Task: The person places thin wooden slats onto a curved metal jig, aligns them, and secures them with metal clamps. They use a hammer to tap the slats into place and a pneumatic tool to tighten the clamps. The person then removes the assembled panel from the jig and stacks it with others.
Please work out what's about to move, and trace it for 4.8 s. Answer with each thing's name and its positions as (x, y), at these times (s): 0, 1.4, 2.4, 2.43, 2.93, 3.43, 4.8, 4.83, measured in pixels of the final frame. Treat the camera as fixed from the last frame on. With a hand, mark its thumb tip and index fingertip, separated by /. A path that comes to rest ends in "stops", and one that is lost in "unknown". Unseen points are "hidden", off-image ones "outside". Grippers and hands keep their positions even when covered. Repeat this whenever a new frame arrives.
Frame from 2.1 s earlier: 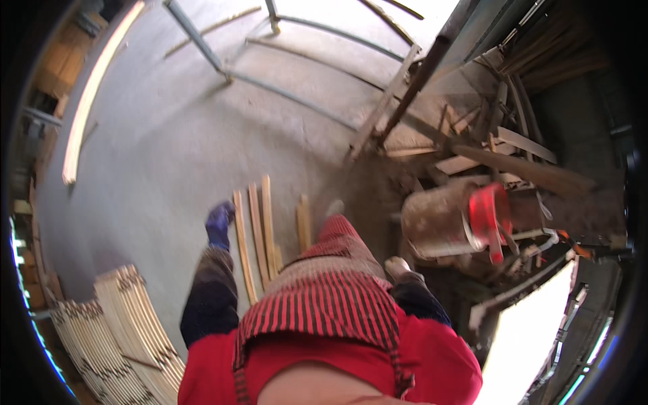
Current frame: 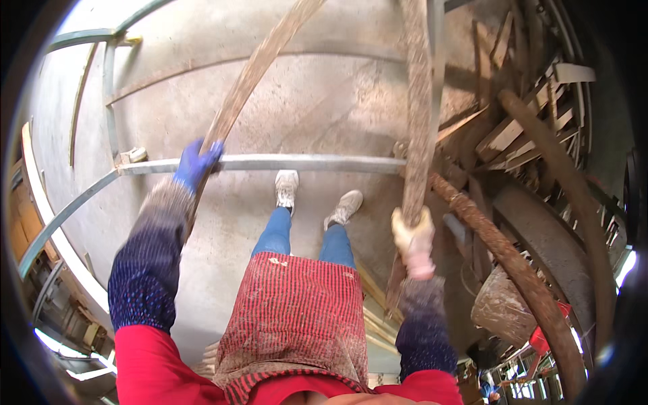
long metal bar clamp: (243, 89) (305, 293) (446, 346) (449, 348) (488, 342) (509, 338) (545, 305) (544, 305)
long metal bar clamp: (418, 132) (312, 378) (406, 382) (408, 382) (432, 378) (463, 387) (512, 356) (511, 356)
left hand: (223, 143)/(220, 152) (292, 318)/(275, 309) (433, 370)/(431, 362) (439, 370)/(436, 362) (477, 367)/(475, 364) (489, 363)/(486, 360) (540, 337)/(534, 334) (540, 337)/(533, 334)
right hand: (395, 211)/(406, 208) (298, 388)/(303, 383) (370, 391)/(363, 389) (373, 391)/(366, 390) (410, 384)/(404, 382) (447, 392)/(443, 391) (490, 375)/(486, 375) (490, 375)/(486, 375)

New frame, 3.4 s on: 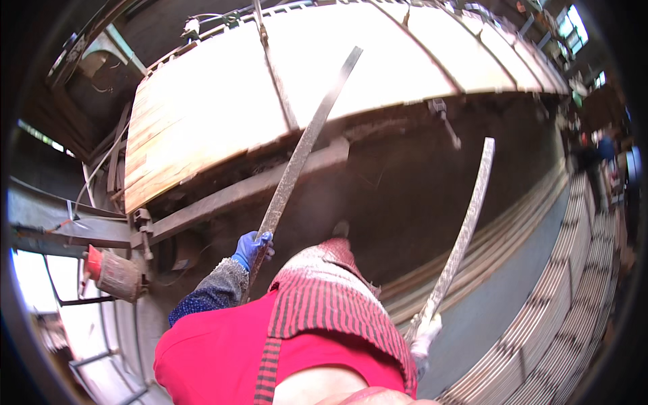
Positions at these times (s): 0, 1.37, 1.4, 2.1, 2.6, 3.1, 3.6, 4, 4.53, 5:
long metal bar clamp: (301, 154) (257, 94) (259, 96) (280, 95) (280, 94) (276, 59) stops
long metal bar clamp: (463, 238) (416, 73) (417, 74) (431, 102) (431, 106) (439, 113) (483, 112) (495, 88) (485, 56) (487, 70)
left hand: (269, 232)/(269, 239) (278, 74)/(287, 91) (278, 76)/(288, 92) (327, 193)/(321, 195) (323, 166)/(328, 174) (451, 146)/(454, 148) (503, 143)/(503, 149) (503, 96)/(502, 101) (487, 70)/(482, 70) (481, 163)/(476, 166)
right hand: (431, 303)/(425, 311) (453, 145)/(452, 158) (453, 146)/(452, 159) (460, 142)/(455, 158) (456, 143)/(451, 160) (475, 147)/(471, 153) (505, 255)/(505, 251) (518, 191)/(518, 193) (510, 110)/(511, 116) (506, 111)/(508, 116)

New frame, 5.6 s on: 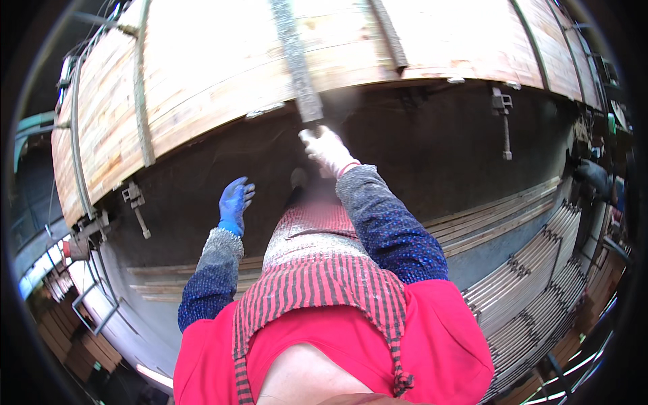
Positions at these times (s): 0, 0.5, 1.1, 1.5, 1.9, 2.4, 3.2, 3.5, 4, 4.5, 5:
long metal bar clamp: (289, 35) outside stops
left hand: (244, 184)/(246, 178) (411, 109)/(407, 89) (459, 52)/(456, 44) (459, 239)/(455, 237) (463, 231)/(457, 226) (397, 274)/(391, 271) (281, 315)/(282, 315) (202, 333)/(203, 331) (149, 299)/(151, 296) (120, 271)/(121, 271) (101, 263)/(104, 260)
right hand: (307, 132)/(309, 138) (507, 149)/(502, 143) (565, 72)/(564, 71) (543, 62)/(543, 60) (525, 94)/(521, 87) (430, 194)/(422, 191) (194, 308)/(194, 304) (135, 273)/(135, 269) (34, 240)/(32, 239) unknown

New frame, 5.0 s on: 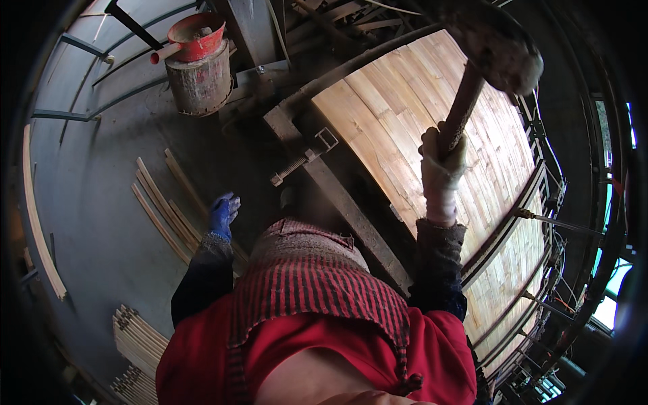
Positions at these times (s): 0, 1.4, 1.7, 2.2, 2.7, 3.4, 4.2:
hammer with wooden handle: (471, 86) (541, 62) (502, 49) (481, 156) (462, 178) stops
pneumatic impact wrench: hidden hidden hidden hidden (264, 92) (212, 134) (250, 255)
left hand: (228, 198)/(232, 195) (385, 132)/(395, 116) (389, 132)/(394, 117) (394, 125)/(402, 111) (254, 114)/(248, 106) (201, 159)/(197, 154) (298, 124)/(310, 119)
right hand: (422, 137)/(432, 135) (529, 67)/(523, 72) (499, 61)/(493, 68) (477, 172)/(459, 177) (351, 285)/(361, 286) (242, 222)/(245, 216) (232, 247)/(241, 230)

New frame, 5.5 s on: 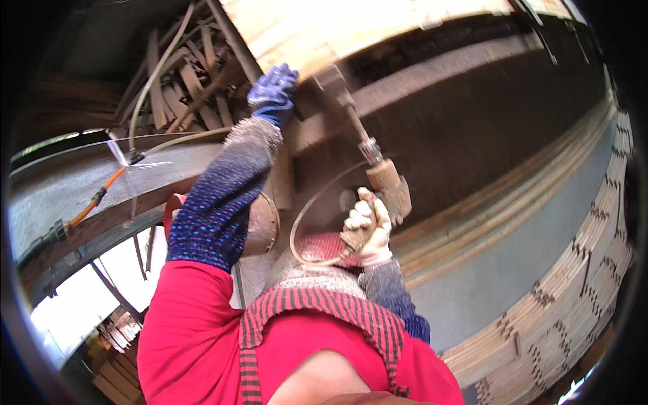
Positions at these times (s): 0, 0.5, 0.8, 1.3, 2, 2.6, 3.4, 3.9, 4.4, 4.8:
long metal bar clamp: (531, 12) (531, 12) (531, 12) (531, 12) (531, 12) hidden outside outside hidden hidden
pneumatic impact wrench: (387, 187) (387, 184) (386, 183) (384, 183) (487, 186) (567, 96) (560, 93) stops
screw clamp with square jaw: (344, 99) (347, 101) (349, 99) (344, 101) (309, 112) hidden hidden hidden hidden hidden
left hand: (286, 86)/(295, 74) (295, 82)/(298, 73) (300, 80)/(300, 71) (286, 87)/(294, 75) (262, 98)/(272, 83) outside outside outside (532, 21)/(531, 12) unknown
right hand: (379, 201)/(367, 196) (376, 193)/(363, 188) (376, 192)/(364, 185) (372, 194)/(359, 186) (475, 194)/(464, 188) (565, 99)/(556, 94) (558, 94)/(552, 90) stops

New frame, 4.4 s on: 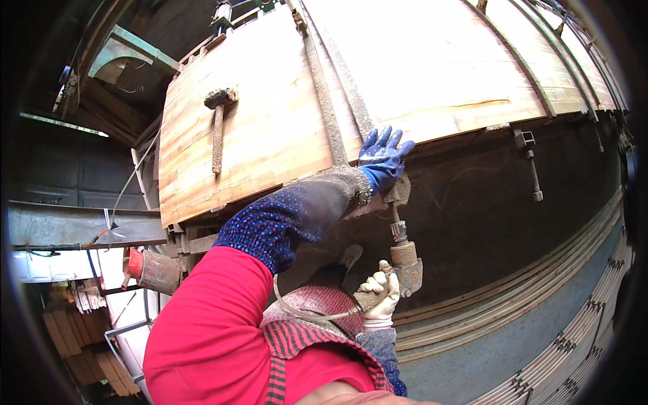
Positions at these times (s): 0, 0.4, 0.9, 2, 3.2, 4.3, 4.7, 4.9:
long metal bar clamp: (346, 81) (347, 81) (348, 82) (354, 77) (377, 59) stops
pneumatic impact wrench: (405, 266) (406, 266) (406, 266) (533, 250) (542, 228) (517, 221) (567, 226) (562, 206)
right hand: (396, 274)/(386, 267) (393, 273)/(382, 265) (392, 273)/(381, 265) (526, 255)/(518, 247) (538, 237)/(529, 230) (513, 230)/(504, 229) (562, 227)/(555, 220) (557, 211)/(549, 204)

